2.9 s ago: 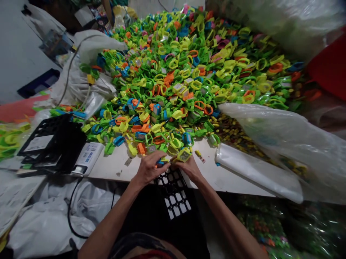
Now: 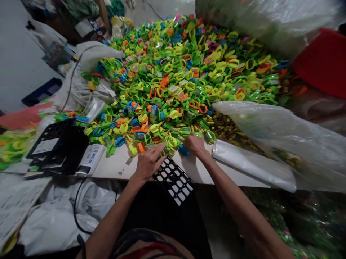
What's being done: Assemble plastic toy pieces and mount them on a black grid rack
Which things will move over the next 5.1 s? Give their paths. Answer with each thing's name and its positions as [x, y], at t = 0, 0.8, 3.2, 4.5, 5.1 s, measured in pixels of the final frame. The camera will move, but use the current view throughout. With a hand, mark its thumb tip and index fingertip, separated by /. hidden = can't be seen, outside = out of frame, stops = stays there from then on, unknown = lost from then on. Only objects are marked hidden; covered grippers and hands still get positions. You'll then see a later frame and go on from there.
black grid rack: [173, 180] [171, 180] [151, 164] [145, 163] [146, 161]
yellow toy watch: hidden hidden hidden [154, 147] [142, 152]
left hand: [163, 156]/[166, 144] [148, 170]/[140, 152] [132, 161]/[131, 164] [132, 148]/[134, 152] [131, 150]/[134, 150]
right hand: [188, 141]/[187, 143] [190, 165]/[191, 167] [174, 145]/[172, 145] [151, 157]/[151, 154] [136, 157]/[139, 156]

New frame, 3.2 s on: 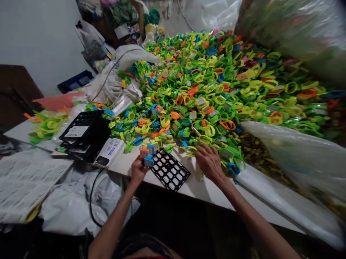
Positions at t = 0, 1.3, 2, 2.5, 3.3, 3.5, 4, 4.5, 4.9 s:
black grid rack: [168, 170] [166, 168] [168, 168] [168, 165] [172, 177] [172, 176] [173, 175] [172, 174] [171, 176]
yellow toy watch: hidden [175, 154] [163, 156] [160, 158] [156, 164] [156, 162] stops
green toy watch: hidden hidden hidden hidden hidden hidden [180, 147] [180, 143] [171, 157]
left hand: [149, 163]/[148, 165] [156, 151]/[156, 154] [156, 152]/[156, 153] [153, 154]/[157, 152] [163, 164]/[160, 160] stops
right hand: [196, 156]/[193, 156] [172, 164]/[171, 161] [156, 160]/[159, 160] [157, 162]/[157, 162] [178, 145]/[173, 145] [180, 151]/[178, 151] [181, 157]/[181, 157] [179, 161]/[178, 158] [164, 166]/[164, 164]

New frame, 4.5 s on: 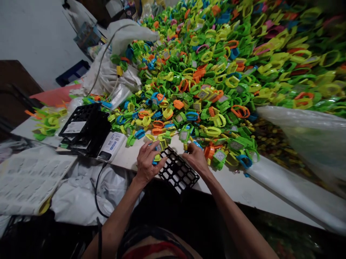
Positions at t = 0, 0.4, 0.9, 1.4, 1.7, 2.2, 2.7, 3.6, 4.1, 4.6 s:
black grid rack: [175, 170] [174, 173] [178, 177] [175, 175] [177, 174] [177, 174] [179, 178] [177, 179] [188, 180] [188, 180]
green toy watch: [184, 135] [175, 151] [167, 155] hidden hidden hidden hidden hidden hidden hidden
blue toy watch: [197, 145] [197, 145] [197, 145] [180, 149] [181, 152] [177, 149] hidden hidden hidden hidden
orange toy watch: [209, 151] [209, 151] [209, 151] [209, 151] [209, 151] [209, 151] [209, 154] [174, 153] [182, 151] [183, 152]
green toy watch: [219, 158] [219, 158] [219, 158] [219, 158] [219, 158] [219, 158] [219, 158] [219, 158] [203, 148] [192, 150]
left hand: [164, 157]/[162, 154] [165, 157]/[162, 154] [168, 160]/[166, 147] [169, 155]/[165, 151] [170, 155]/[167, 150] [171, 155]/[170, 146] [172, 157]/[174, 148] [174, 157]/[179, 147] [181, 158]/[186, 147] [182, 157]/[187, 146]
right hand: [183, 154]/[182, 151] [167, 161]/[167, 158] [173, 156]/[170, 151] [188, 148]/[186, 145] [190, 159]/[190, 161] [170, 157]/[169, 155] [205, 165]/[208, 164] [174, 156]/[171, 155] [207, 156]/[208, 149] [209, 156]/[203, 154]

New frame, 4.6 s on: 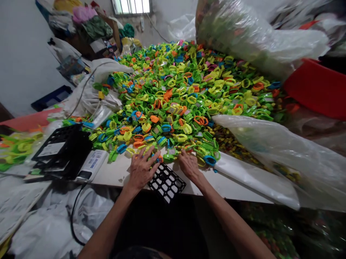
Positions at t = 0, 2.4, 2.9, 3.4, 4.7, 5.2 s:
orange toy watch: [159, 158] hidden hidden hidden [162, 151] [162, 150]
green toy watch: hidden [182, 151] [160, 171] hidden [157, 171] [157, 170]
yellow toy watch: hidden hidden hidden hidden [178, 157] [172, 164]
right hand: [183, 159]/[179, 159] [176, 162]/[177, 160] [159, 176]/[156, 176] [188, 158]/[183, 157] [166, 170]/[170, 170] [162, 170]/[163, 169]

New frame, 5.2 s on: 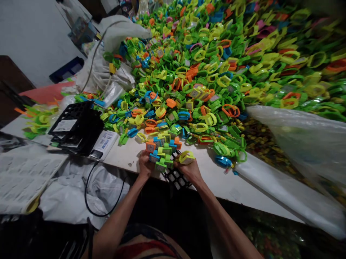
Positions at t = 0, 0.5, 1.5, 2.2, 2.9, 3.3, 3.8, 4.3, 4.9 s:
black grid rack: [176, 170] [177, 171] [181, 170] [184, 170] [181, 172] [181, 174] [180, 168] [182, 165] [185, 171]
yellow toy watch: [187, 158] [174, 156] hidden hidden hidden hidden hidden hidden hidden
green toy watch: hidden hidden [198, 155] [192, 148] [180, 150] hidden hidden hidden hidden
green toy watch: hidden hidden hidden hidden hidden hidden [205, 152] [182, 163] hidden
right hand: [174, 162]/[175, 160] [177, 164]/[171, 160] [205, 164]/[207, 157] [198, 160]/[198, 160] [178, 158]/[175, 156] [190, 150]/[192, 151] [193, 166]/[196, 164] [171, 170]/[172, 169] [205, 148]/[200, 146]

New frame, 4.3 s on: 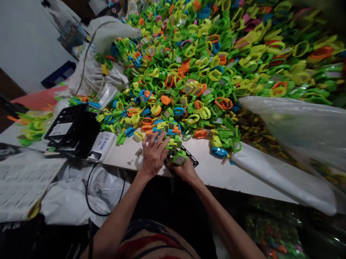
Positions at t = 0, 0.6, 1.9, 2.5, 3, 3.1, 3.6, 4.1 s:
black grid rack: [180, 158] [183, 163] [181, 162] [179, 164] [178, 161] [178, 161] [174, 165] [181, 164]
orange toy watch: [201, 134] [201, 134] [201, 134] [201, 134] [202, 147] [203, 149] [180, 154] [176, 155]
left hand: [167, 149]/[170, 138] [179, 155]/[182, 141] [176, 152]/[181, 141] [175, 150]/[180, 141] [172, 161]/[176, 148] [169, 160]/[174, 150] [170, 160]/[173, 154] [177, 158]/[182, 147]
right hand: [170, 165]/[171, 164] [202, 141]/[197, 139] [183, 147]/[184, 147] [214, 129]/[211, 131] [193, 155]/[194, 153] [190, 156]/[190, 153] [173, 160]/[174, 161] [222, 155]/[224, 157]

